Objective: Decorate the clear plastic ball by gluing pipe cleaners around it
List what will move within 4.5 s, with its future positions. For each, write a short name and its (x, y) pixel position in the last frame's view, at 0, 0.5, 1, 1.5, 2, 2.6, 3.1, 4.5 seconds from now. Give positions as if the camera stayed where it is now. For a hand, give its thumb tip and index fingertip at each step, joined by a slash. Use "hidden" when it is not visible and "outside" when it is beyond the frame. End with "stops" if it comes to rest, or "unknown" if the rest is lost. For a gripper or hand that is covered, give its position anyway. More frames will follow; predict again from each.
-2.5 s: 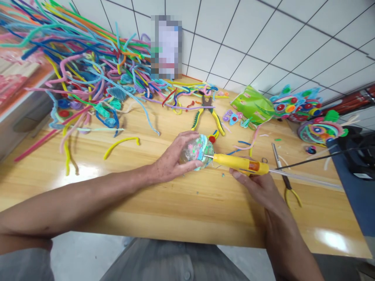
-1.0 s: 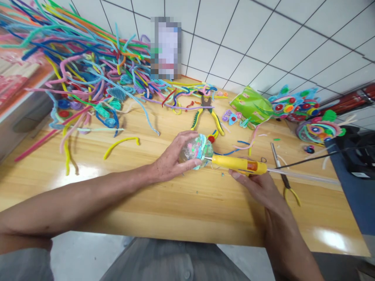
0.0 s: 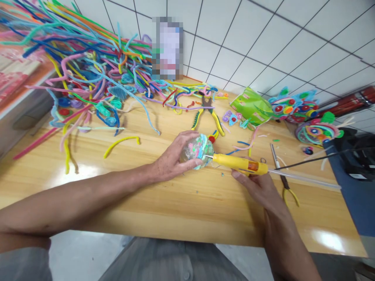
yellow hot glue gun: (241, 164) (241, 164) (242, 163) (241, 162) (244, 160) (336, 188) (330, 188) (324, 181)
small metal scissors: (262, 161) (262, 161) (262, 161) (262, 161) (262, 161) (262, 161) (262, 161) (215, 156)
right hand: (232, 171)/(228, 170) (230, 171)/(228, 170) (231, 171)/(229, 170) (231, 169)/(229, 169) (234, 167)/(234, 166) (323, 184)/(314, 184) (317, 188)/(316, 186) (215, 156)/(214, 157)

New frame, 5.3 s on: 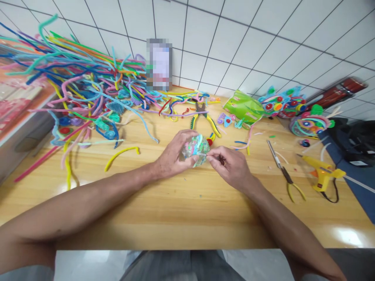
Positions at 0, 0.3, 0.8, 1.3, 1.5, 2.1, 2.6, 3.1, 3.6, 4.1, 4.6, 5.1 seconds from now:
small metal scissors: (213, 157) (213, 157) (221, 153) (227, 153) (226, 154) (221, 155) (220, 180) (218, 183) (214, 187) (214, 187) (219, 188) (226, 178)
right hand: (209, 156)/(208, 159) (209, 157)/(207, 159) (217, 152)/(218, 153) (221, 150)/(225, 157) (219, 149)/(224, 157) (215, 153)/(212, 155) (220, 177)/(219, 181) (204, 189)/(207, 195) (204, 152)/(203, 155) (209, 153)/(205, 153) (223, 183)/(221, 183) (225, 177)/(223, 181)

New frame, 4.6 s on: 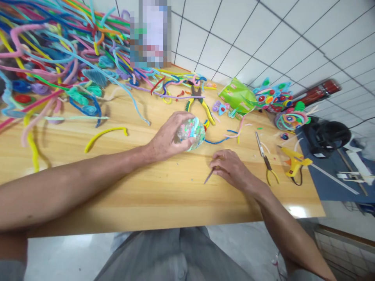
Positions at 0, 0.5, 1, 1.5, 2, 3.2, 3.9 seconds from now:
small metal scissors: (210, 173) (219, 164) (213, 143) (214, 143) (212, 144) (216, 145) (227, 133)
right hand: (214, 169)/(212, 168) (218, 163)/(216, 166) (212, 145)/(207, 146) (214, 144)/(210, 144) (212, 145)/(209, 145) (211, 144)/(209, 145) (223, 136)/(223, 135)

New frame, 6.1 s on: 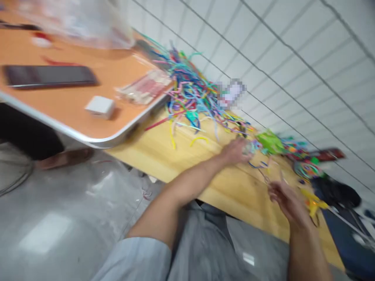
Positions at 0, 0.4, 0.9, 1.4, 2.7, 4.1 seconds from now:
yellow hot glue gun: (313, 202) (313, 202) (313, 202) (315, 194) (279, 167) (279, 166)
right hand: (278, 185)/(273, 188) (336, 215)/(309, 215) (343, 238)/(334, 240) (305, 191)/(303, 196) (270, 170)/(268, 166) (270, 169)/(269, 166)

